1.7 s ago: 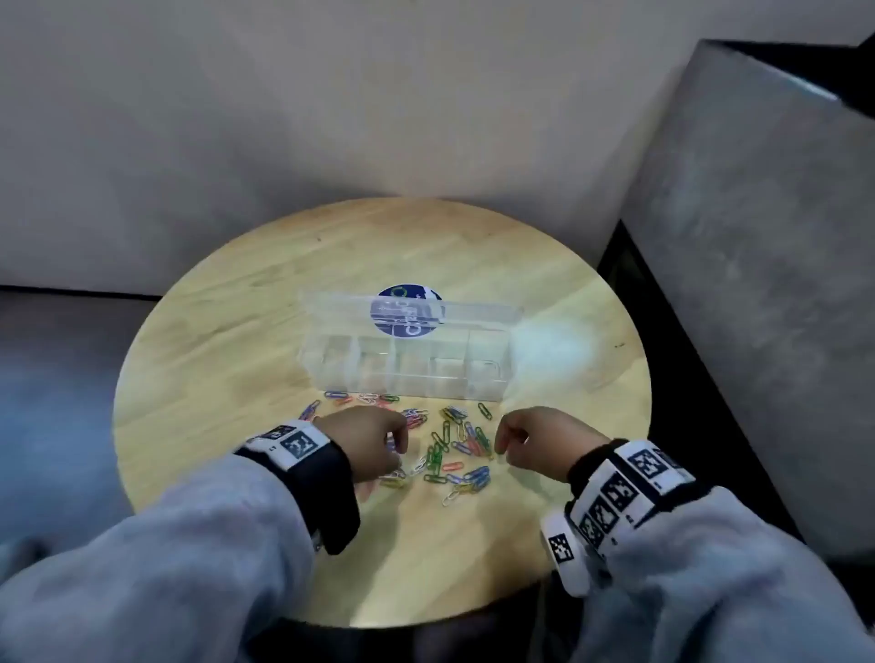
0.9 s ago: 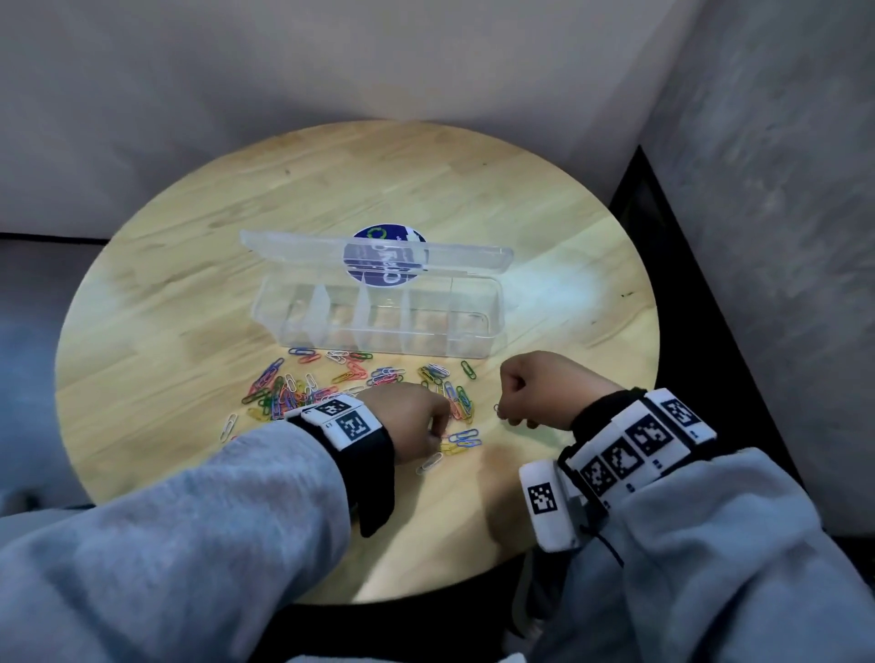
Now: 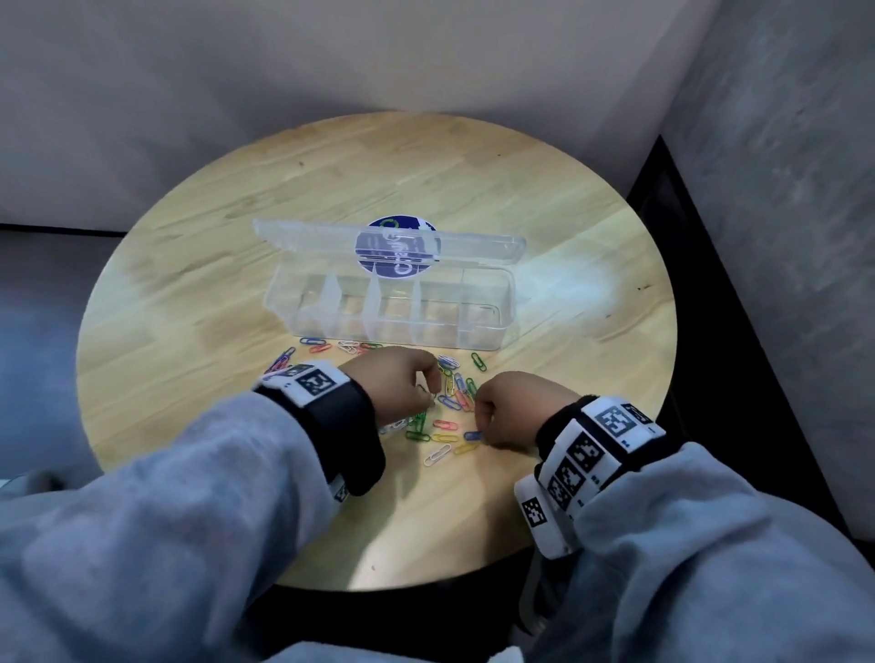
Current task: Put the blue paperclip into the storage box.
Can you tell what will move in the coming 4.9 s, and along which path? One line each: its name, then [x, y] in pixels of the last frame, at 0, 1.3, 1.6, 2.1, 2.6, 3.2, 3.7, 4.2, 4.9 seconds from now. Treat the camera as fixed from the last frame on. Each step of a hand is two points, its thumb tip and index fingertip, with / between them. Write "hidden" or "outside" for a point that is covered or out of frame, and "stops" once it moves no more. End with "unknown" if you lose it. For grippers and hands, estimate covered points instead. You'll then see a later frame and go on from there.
bunch of blue paperclips: hidden hidden hidden [412, 379] hidden hidden hidden [360, 358] hidden
left hand: [430, 393]/[442, 390] [450, 405]/[439, 385] [451, 402]/[449, 399] [426, 369]/[419, 358] [451, 370]/[463, 362] [459, 385]/[457, 375] [446, 413]/[444, 409] [378, 352]/[380, 338] [346, 384]/[348, 385]
right hand: [487, 419]/[482, 426] [510, 387]/[507, 395] [486, 393]/[489, 392] [486, 400]/[493, 407] [514, 399]/[525, 397] [496, 389]/[510, 394] [500, 412]/[494, 413] [489, 431]/[475, 430] [432, 383]/[421, 384]

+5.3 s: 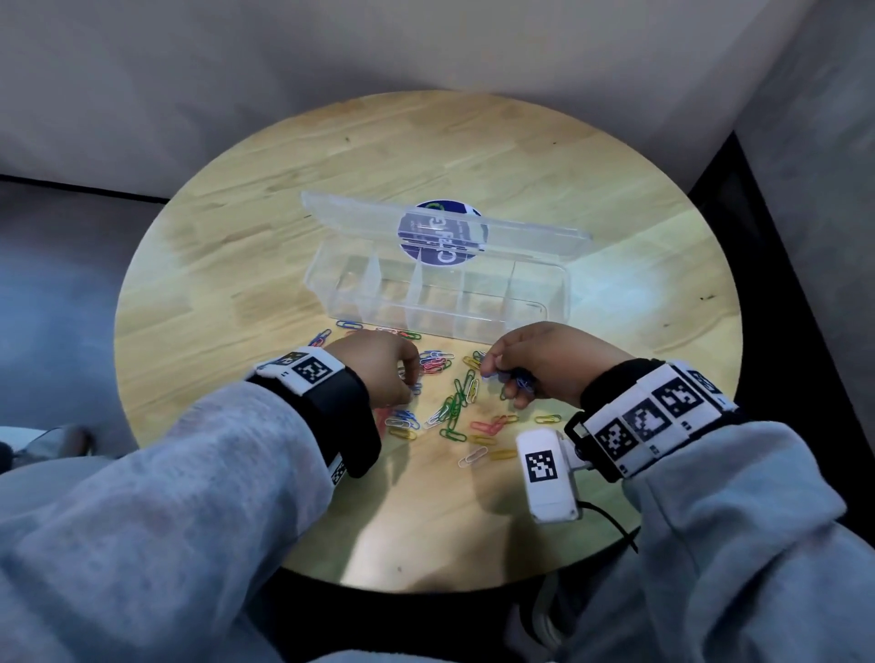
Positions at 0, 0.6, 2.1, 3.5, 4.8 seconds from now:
bunch of blue paperclips: [518, 381] [501, 368] hidden hidden [523, 390]
left hand: [408, 389]/[417, 379] [411, 374]/[403, 367] [412, 392]/[383, 383] [416, 421]/[415, 408] [447, 350]/[444, 353]
right hand: [500, 363]/[486, 377] [483, 340]/[482, 351] [507, 372]/[480, 359] [528, 393]/[519, 399] [518, 379]/[500, 384]

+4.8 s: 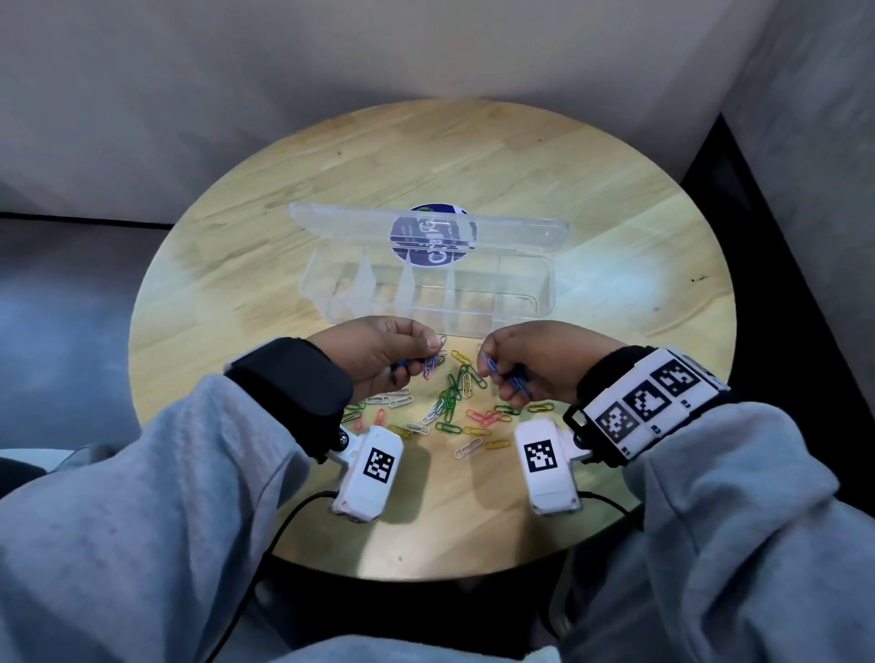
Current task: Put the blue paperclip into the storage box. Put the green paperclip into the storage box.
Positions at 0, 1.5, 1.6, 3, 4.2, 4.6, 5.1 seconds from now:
bunch of blue paperclips: [407, 364] [430, 337] [430, 338] [484, 283] [514, 303] stops
bunch of blue paperclips: [511, 379] hidden hidden [562, 294] [518, 304] stops
left hand: [436, 344]/[432, 347] [446, 330]/[444, 318] [446, 331]/[445, 319] [486, 259]/[517, 258] [456, 399]/[440, 388] [457, 401]/[454, 397] [419, 324]/[421, 327]
right hand: [506, 369]/[487, 374] [469, 335]/[473, 338] [467, 346]/[471, 351] [568, 299]/[555, 271] [525, 401]/[510, 393] [524, 402]/[517, 407] [523, 360]/[507, 373]

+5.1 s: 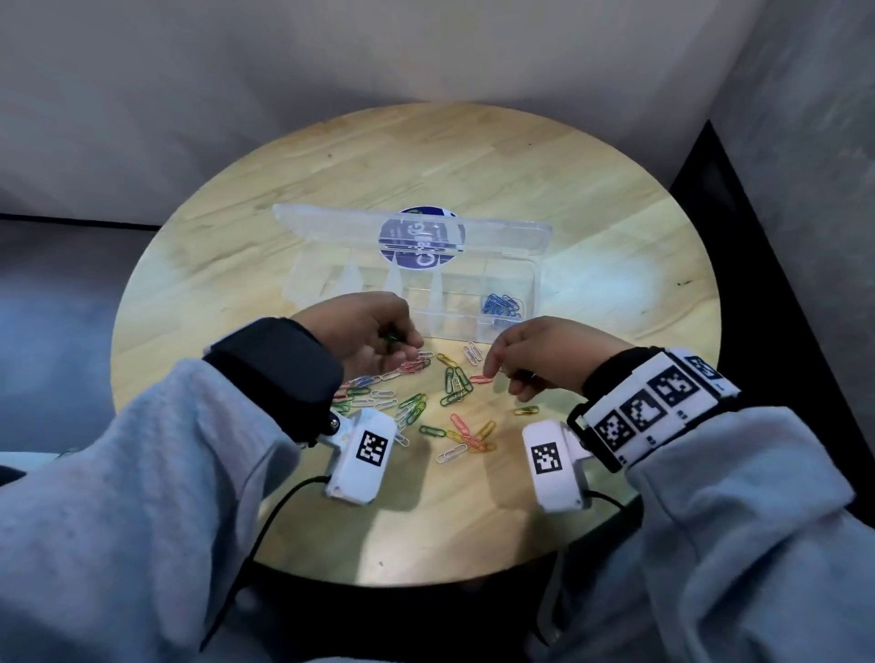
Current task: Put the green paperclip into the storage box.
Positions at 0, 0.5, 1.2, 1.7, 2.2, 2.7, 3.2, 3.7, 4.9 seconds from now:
bunch of green paperclips: [524, 376] hidden hidden hidden hidden hidden hidden [485, 384] hidden
left hand: [403, 327]/[404, 329] [438, 370]/[432, 365] [443, 385]/[441, 386] [428, 367]/[420, 362] [385, 351]/[395, 348] [412, 375]/[410, 374] [417, 404]/[416, 400] [410, 378]/[404, 381] [419, 395]/[421, 389]
right hand: [507, 363]/[491, 376] [512, 372]/[499, 360] [503, 387]/[503, 388] [490, 374]/[478, 374] [466, 373]/[473, 374] [471, 387]/[478, 386] [481, 386]/[477, 380] [470, 378]/[465, 389] [459, 402]/[466, 404]

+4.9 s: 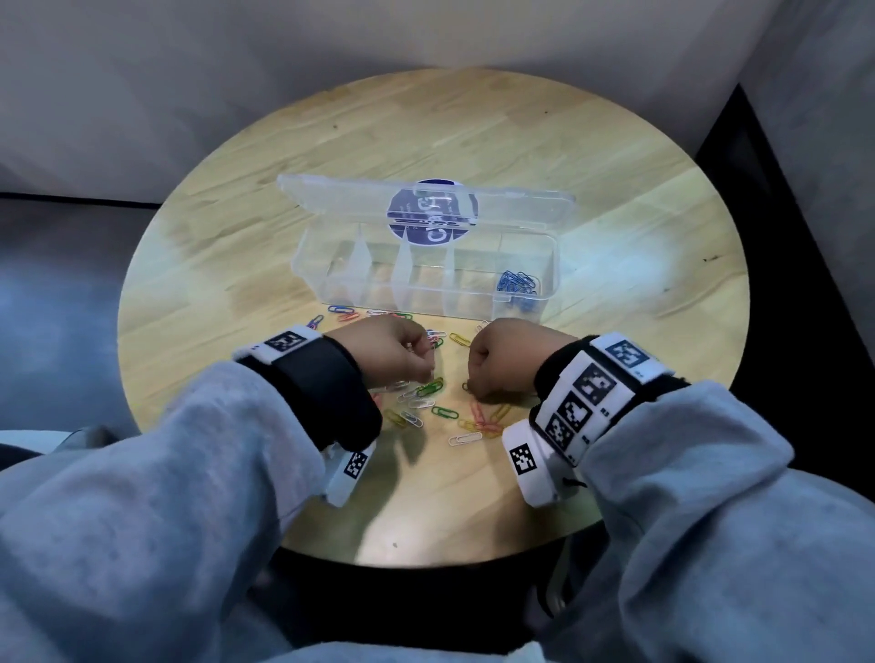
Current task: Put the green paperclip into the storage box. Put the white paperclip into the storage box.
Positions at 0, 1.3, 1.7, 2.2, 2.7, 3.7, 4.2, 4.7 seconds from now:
bunch of green paperclips: hidden hidden [379, 348] [370, 325] [417, 267] [465, 284] stops
bunch of green paperclips: hidden [507, 380] [509, 354] [513, 319] [516, 283] [465, 291] stops
left hand: [431, 375]/[434, 369] [433, 389]/[434, 385] [392, 336]/[397, 338] [370, 307]/[379, 302] [415, 244]/[441, 239] [425, 328]/[438, 325] [408, 410]/[431, 383] [437, 416]/[443, 386]
right hand: [473, 382]/[480, 385] [473, 374]/[481, 373] [441, 403]/[444, 393] [457, 398]/[460, 402] [490, 265]/[480, 253] [496, 273]/[492, 272] [495, 378]/[482, 371] [490, 377]/[485, 373]

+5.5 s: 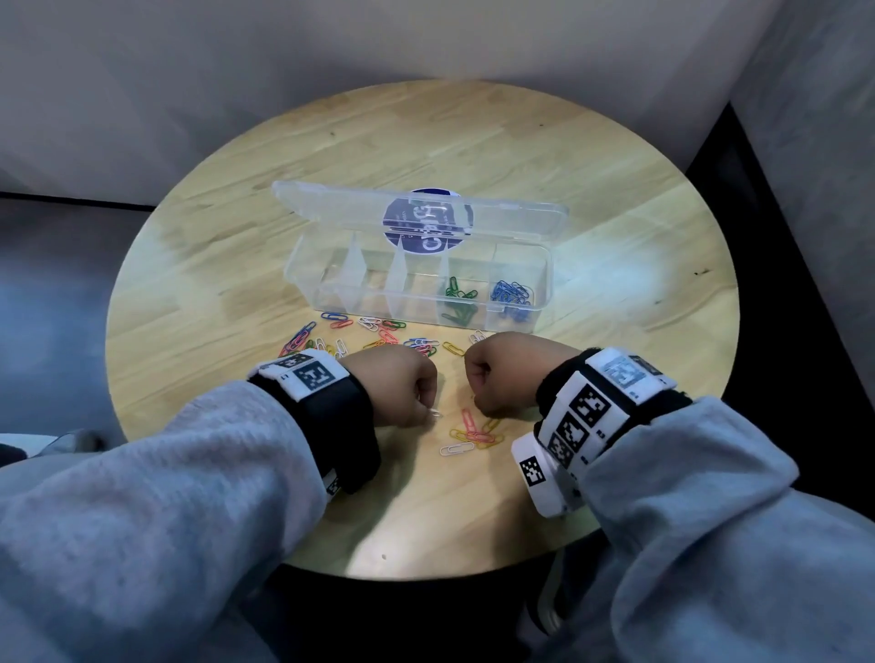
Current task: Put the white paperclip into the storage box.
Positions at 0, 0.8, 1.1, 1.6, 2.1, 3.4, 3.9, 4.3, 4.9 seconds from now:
bunch of white paperclips: hidden [404, 376] hidden hidden hidden hidden hidden hidden [332, 330]
bunch of white paperclips: hidden hidden hidden hidden hidden [460, 356] [475, 343] hidden hidden
left hand: [431, 410]/[428, 405] [414, 365]/[428, 363] [453, 421]/[442, 410] [451, 431]/[452, 426] [405, 386]/[399, 383] [386, 391]/[388, 371] [386, 394]/[389, 387] [386, 397]/[380, 394] [332, 332]/[335, 326]
right hand: [484, 396]/[482, 393] [502, 357]/[492, 350] [485, 348]/[488, 348] [475, 350]/[477, 351] [471, 373]/[476, 372] [457, 365]/[447, 356] [469, 337]/[457, 343] [438, 359]/[452, 356] [417, 391]/[391, 387]

